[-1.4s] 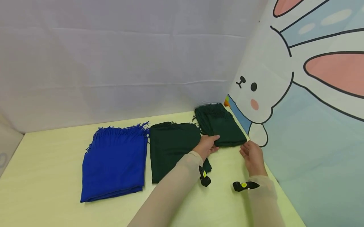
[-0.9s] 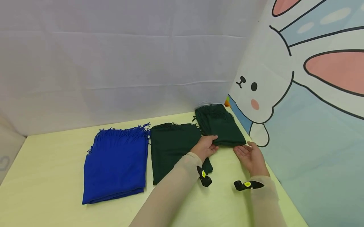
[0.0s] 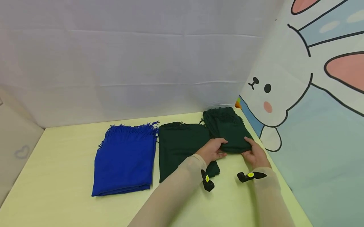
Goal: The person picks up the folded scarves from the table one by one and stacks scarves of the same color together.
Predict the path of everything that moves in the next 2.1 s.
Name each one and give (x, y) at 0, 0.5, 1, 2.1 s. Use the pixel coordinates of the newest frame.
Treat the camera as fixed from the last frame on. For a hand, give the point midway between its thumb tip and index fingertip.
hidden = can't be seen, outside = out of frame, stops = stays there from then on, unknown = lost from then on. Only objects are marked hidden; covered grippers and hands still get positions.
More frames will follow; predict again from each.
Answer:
small folded dark green scarf: (227, 131) (228, 130) (228, 129) (215, 120)
left hand: (226, 141) (222, 133) (218, 125) (198, 114)
right hand: (244, 136) (244, 135) (245, 131) (230, 118)

